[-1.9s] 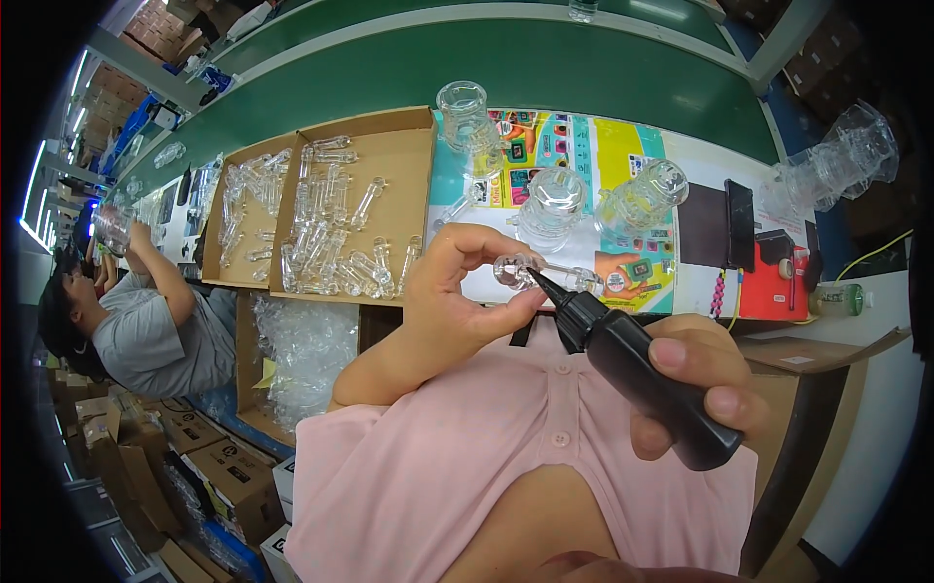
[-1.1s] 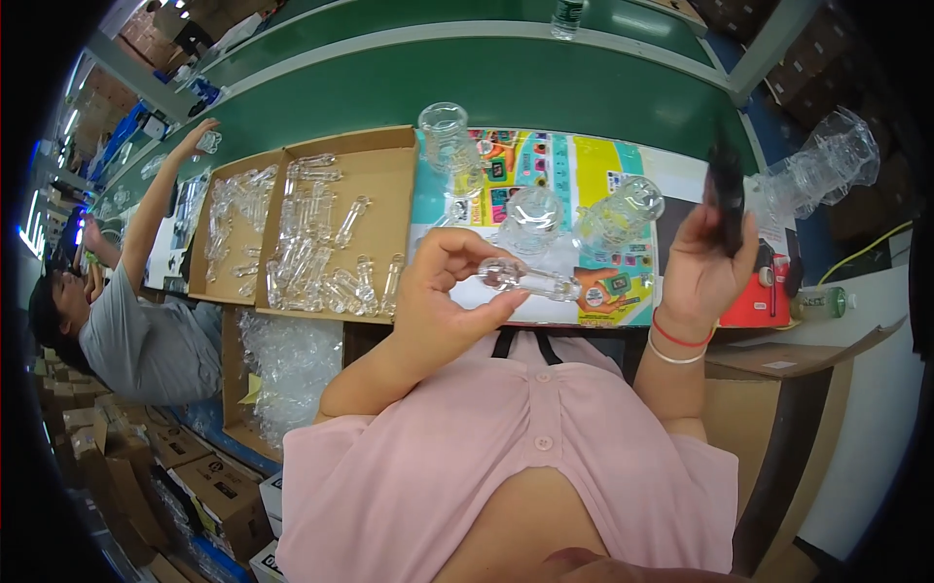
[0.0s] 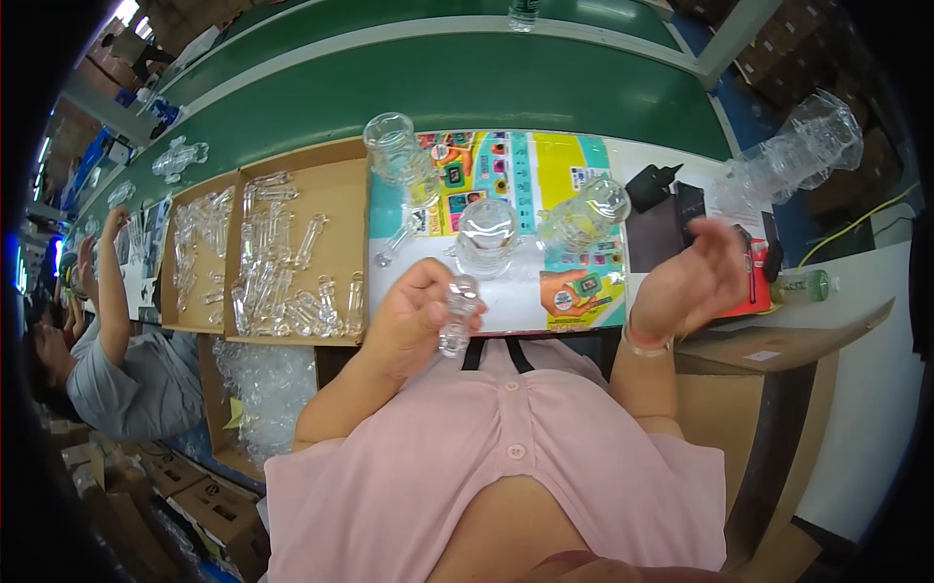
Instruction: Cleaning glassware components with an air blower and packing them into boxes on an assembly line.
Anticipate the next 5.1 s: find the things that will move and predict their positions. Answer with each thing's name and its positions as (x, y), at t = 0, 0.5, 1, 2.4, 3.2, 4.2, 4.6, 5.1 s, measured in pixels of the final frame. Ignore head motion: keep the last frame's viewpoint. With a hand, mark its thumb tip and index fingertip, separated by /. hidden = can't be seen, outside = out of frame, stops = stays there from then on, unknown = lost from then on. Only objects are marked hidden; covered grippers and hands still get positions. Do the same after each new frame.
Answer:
small clear rod-shaped piece: (458, 315) (588, 295) (579, 295) hidden (369, 333) (456, 300) (467, 320) (469, 333)
large clear glass body: (486, 238) (486, 238) (451, 251) (513, 480) (327, 318) (357, 305) (369, 306) (378, 313)
left hand: (435, 305)/(447, 281) (480, 284)/(434, 232) (457, 336)/(434, 220) (467, 470)/(518, 428) (308, 350)/(327, 275) (364, 360)/(355, 279) (381, 364)/(368, 276) (385, 371)/(379, 280)
right hand: (702, 276)/(719, 242) (608, 298)/(618, 237) (611, 294)/(603, 245) (544, 439)/(483, 419) (392, 352)/(375, 283) (454, 321)/(448, 280) (468, 342)/(448, 290) (468, 360)/(453, 303)

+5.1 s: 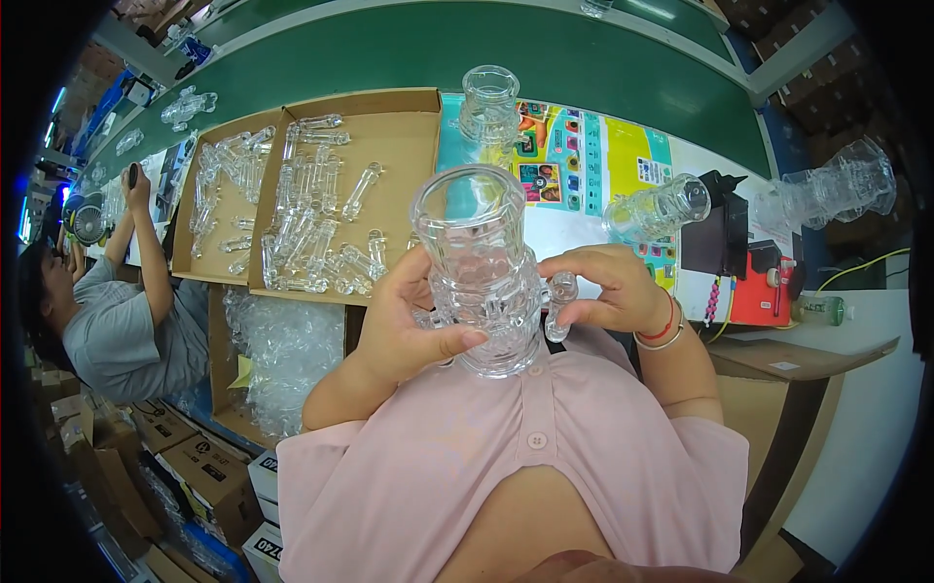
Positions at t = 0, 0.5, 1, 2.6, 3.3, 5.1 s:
black glue bottle with nozzle: (717, 188) (717, 188) (717, 188) (717, 188) (717, 188) (773, 198)
small clear rod-shaped piece: (559, 306) (589, 367) (583, 309) (527, 230) (420, 70) (406, 52)
large clear glass body: (482, 274) (543, 394) (530, 261) (443, 193) (395, 51) (378, 42)
left hand: (486, 341)/(472, 238) (517, 413)/(545, 333) (532, 321)/(529, 246) (445, 290)/(436, 214) (370, 55)/(355, 52) (235, 175)/(225, 168)
right hand: (557, 334)/(543, 273) (597, 376)/(522, 303) (588, 210)/(534, 218) (534, 271)/(521, 219) (771, 259)/(785, 239) (763, 187)/(774, 185)

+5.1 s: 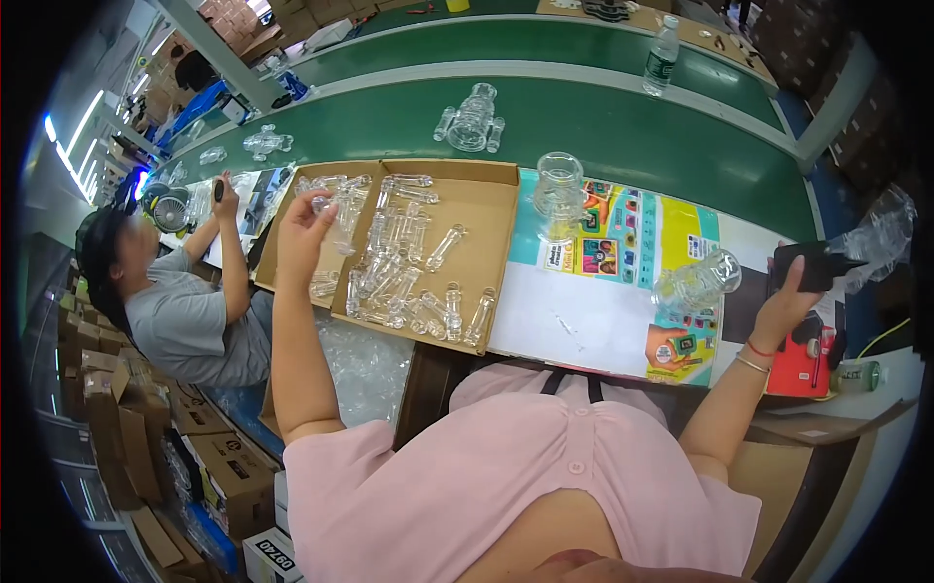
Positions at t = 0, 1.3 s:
black glue bottle with nozzle: (807, 268) (734, 328)
small clear rod-shaped piece: (327, 203) (627, 298)
left hand: (338, 212)/(328, 204) (606, 332)/(604, 297)
right hand: (796, 258)/(808, 255) (770, 329)/(746, 279)

